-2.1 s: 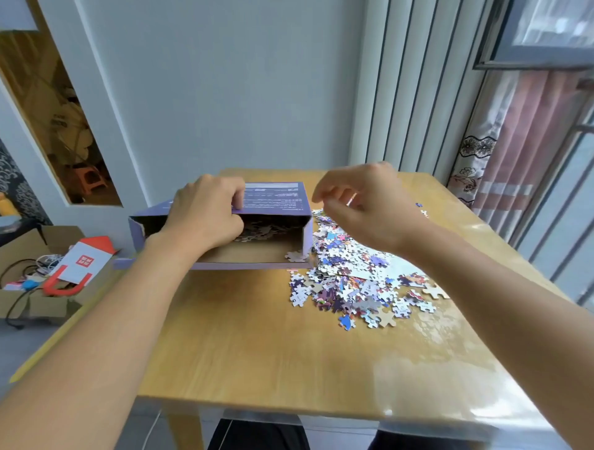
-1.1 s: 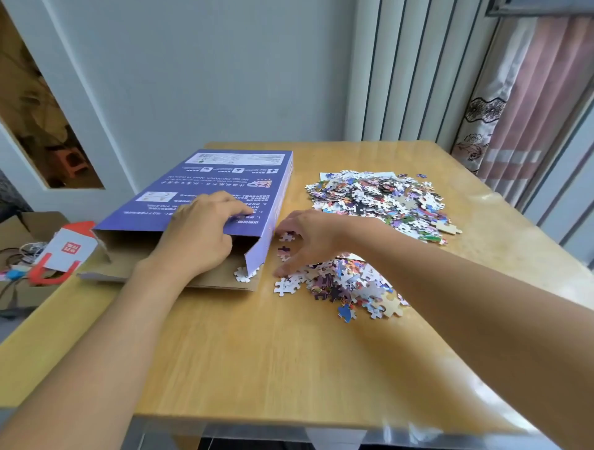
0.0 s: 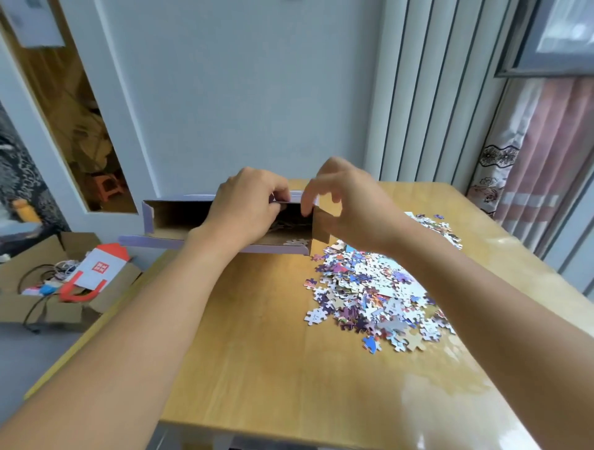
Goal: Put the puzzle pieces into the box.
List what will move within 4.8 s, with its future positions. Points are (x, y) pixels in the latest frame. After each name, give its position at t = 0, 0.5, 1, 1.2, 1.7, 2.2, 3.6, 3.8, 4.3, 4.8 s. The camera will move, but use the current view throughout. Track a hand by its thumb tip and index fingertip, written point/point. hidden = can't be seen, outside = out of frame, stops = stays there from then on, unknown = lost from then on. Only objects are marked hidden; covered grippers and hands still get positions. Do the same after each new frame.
purple puzzle box: (227, 218) (232, 223) (241, 241) (246, 243) (246, 243) (246, 243) (246, 243) (245, 242) (275, 209) (268, 218)
handful of puzzle pieces: hidden hidden hidden hidden (395, 311) (369, 296) (372, 247) (358, 242) (300, 145) (295, 210)
left hand: (275, 200)/(288, 196) (282, 204)/(297, 203) (246, 280)/(265, 270) (304, 274)/(311, 245) (394, 293)/(335, 261) (347, 267)/(346, 266) (236, 297)/(267, 257) (208, 273)/(232, 255) (272, 191)/(274, 183) (271, 195)/(273, 179)
right hand: (322, 213)/(302, 212) (325, 228)/(309, 234) (347, 334)/(349, 259) (350, 324)/(345, 267) (420, 347)/(438, 303) (372, 342)/(367, 259) (360, 250)/(362, 243) (345, 246)/(344, 239) (283, 146)/(291, 133) (299, 217)/(278, 206)

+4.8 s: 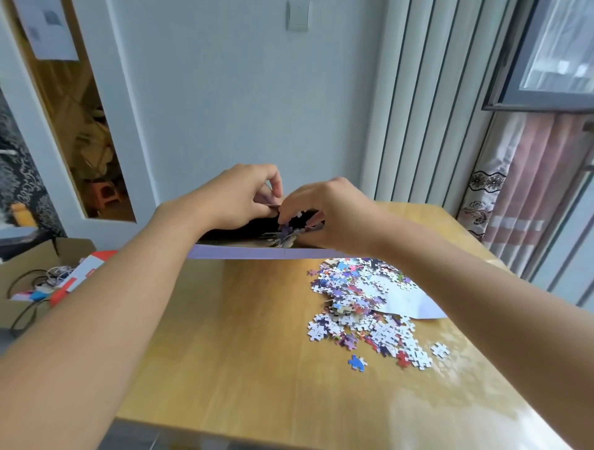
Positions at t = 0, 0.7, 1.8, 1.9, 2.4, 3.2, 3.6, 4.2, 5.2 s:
purple puzzle box: (269, 234) (272, 237) (268, 248) (269, 244) (273, 248) (269, 244) (252, 257) (246, 261) (246, 261)
handful of puzzle pieces: (295, 228) (290, 246) (273, 247) (278, 243) hidden hidden hidden hidden hidden
handful of puzzle pieces: hidden hidden hidden hidden hidden hidden hidden (352, 306) (373, 257)
left hand: (273, 213)/(276, 199) (277, 218)/(278, 207) (280, 229)/(285, 217) (280, 229)/(285, 217) (269, 229)/(286, 221) (239, 225)/(267, 220) (227, 268)/(249, 255) (354, 267)/(357, 260) (354, 258)/(360, 255)
right hand: (299, 235)/(280, 225) (296, 230)/(313, 244) (290, 265)/(267, 270) (284, 260)/(278, 268) (267, 255)/(264, 250) (333, 250)/(317, 247) (357, 312)/(351, 271) (341, 325)/(333, 287) (372, 269)/(375, 275)

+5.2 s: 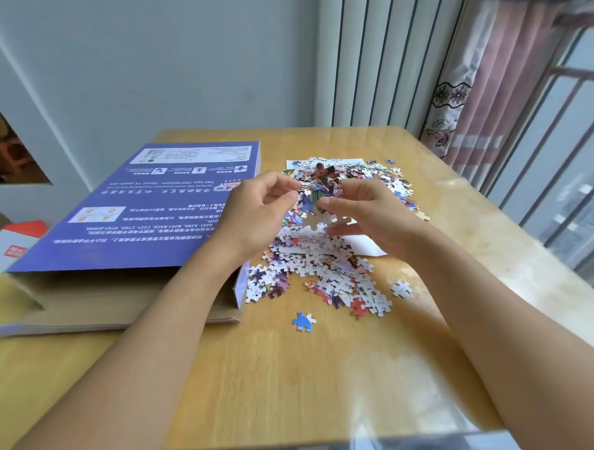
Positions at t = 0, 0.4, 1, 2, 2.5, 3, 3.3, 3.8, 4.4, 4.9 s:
purple puzzle box: (162, 215) (162, 215) (170, 211) (202, 156) (195, 180) (179, 191) (172, 200) stops
handful of puzzle pieces: (320, 188) (319, 184) (305, 187) (219, 121) hidden hidden hidden hidden hidden hidden
white paper sheet: (343, 223) (343, 223) (343, 223) (343, 223) (343, 223) (343, 223) (343, 223) (343, 223) (340, 234) (343, 227)
left hand: (295, 192)/(302, 188) (284, 183)/(292, 180) (165, 259)/(192, 222) (184, 88)/(219, 95) (179, 123)/(231, 115) (173, 223)/(205, 205) (301, 146)/(288, 127) (324, 168)/(303, 168) (349, 187)/(331, 187) (371, 252)/(342, 196)
right hand: (319, 204)/(324, 211) (319, 202)/(319, 207) (301, 207)/(307, 211) (250, 112)/(271, 94) (357, 106)/(339, 96) (368, 200)/(375, 174) (374, 152)/(388, 146) (343, 174)/(346, 165) (373, 211)/(377, 174) (367, 211)/(386, 183)

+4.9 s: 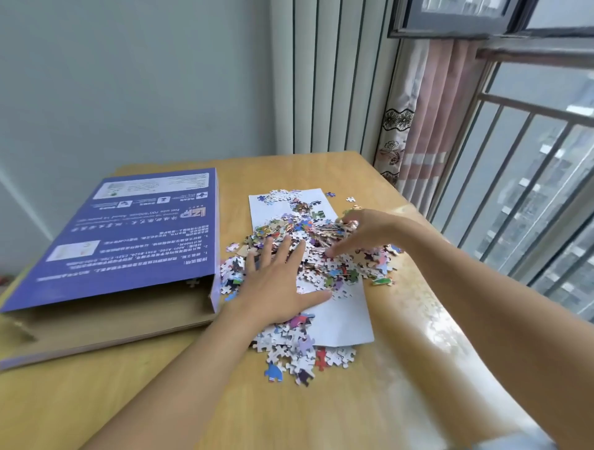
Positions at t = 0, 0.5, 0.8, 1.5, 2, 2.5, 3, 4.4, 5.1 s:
purple puzzle box: (135, 243) (135, 243) (135, 243) (135, 243) (135, 243) (135, 243) (135, 243) (158, 213) (173, 218)
handful of puzzle pieces: hidden hidden (308, 244) (307, 252) (309, 255) (312, 258) (317, 235) (148, 185) (163, 227)
left hand: (332, 293)/(303, 237) (328, 276)/(290, 233) (324, 271)/(287, 230) (324, 272)/(290, 232) (325, 277)/(288, 228) (324, 281)/(289, 215) (273, 234)/(269, 217) (79, 190)/(95, 198) (112, 197)/(88, 190)
right hand: (326, 252)/(343, 218) (311, 251)/(329, 218) (306, 263)/(311, 225) (301, 270)/(309, 236) (306, 264)/(310, 255) (299, 277)/(296, 257) (303, 247)/(305, 240) (155, 192)/(140, 189) (187, 195)/(162, 181)

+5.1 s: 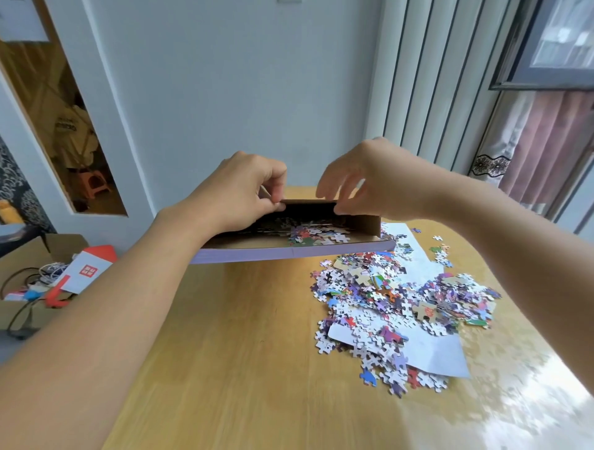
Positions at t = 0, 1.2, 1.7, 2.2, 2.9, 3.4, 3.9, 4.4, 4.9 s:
purple puzzle box: (278, 230) (256, 242) (252, 255) (256, 253) (254, 245) (264, 226) (265, 222) (266, 228) (268, 229)
handful of puzzle pieces: hidden hidden (366, 262) (371, 277) (375, 262) (370, 178) (299, 205) (284, 225) (287, 227)
left hand: (274, 207)/(269, 200) (250, 237)/(258, 232) (246, 285)/(259, 276) (277, 293)/(284, 277) (230, 256)/(238, 262) (233, 213)/(264, 213) (250, 194)/(277, 193) (252, 201)/(280, 200) (256, 201)/(284, 202)
right hand: (334, 212)/(321, 200) (284, 272)/(292, 274) (345, 260)/(359, 237) (371, 303)/(360, 261) (379, 270)/(376, 244) (362, 191)/(362, 171) (305, 215)/(282, 191) (292, 234)/(282, 194) (313, 216)/(309, 220)

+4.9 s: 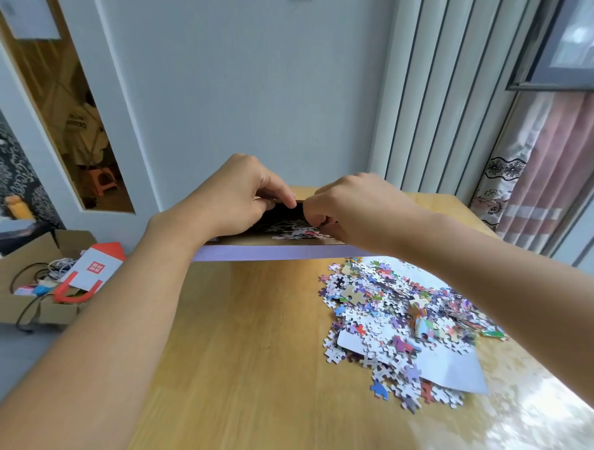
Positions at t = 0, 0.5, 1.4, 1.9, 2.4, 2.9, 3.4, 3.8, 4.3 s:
purple puzzle box: (277, 232) (288, 228) (256, 262) stops
handful of puzzle pieces: hidden hidden hidden (449, 307) (411, 299) (396, 299) (397, 301) (391, 292) (389, 295)
left hand: (265, 203)/(294, 204) (277, 198)/(302, 200) (404, 312)/(386, 269) (425, 315)/(372, 272) (417, 317)/(368, 267) (410, 310)/(376, 268) (383, 286)/(379, 264) (384, 292)/(369, 261) (390, 289)/(373, 255)
right hand: (324, 220)/(320, 223) (297, 229)/(300, 233) (456, 340)/(457, 275) (458, 332)/(444, 294) (422, 326)/(426, 267) (406, 327)/(404, 290) (396, 335)/(407, 293) (390, 320)/(397, 293) (385, 325)/(380, 283)

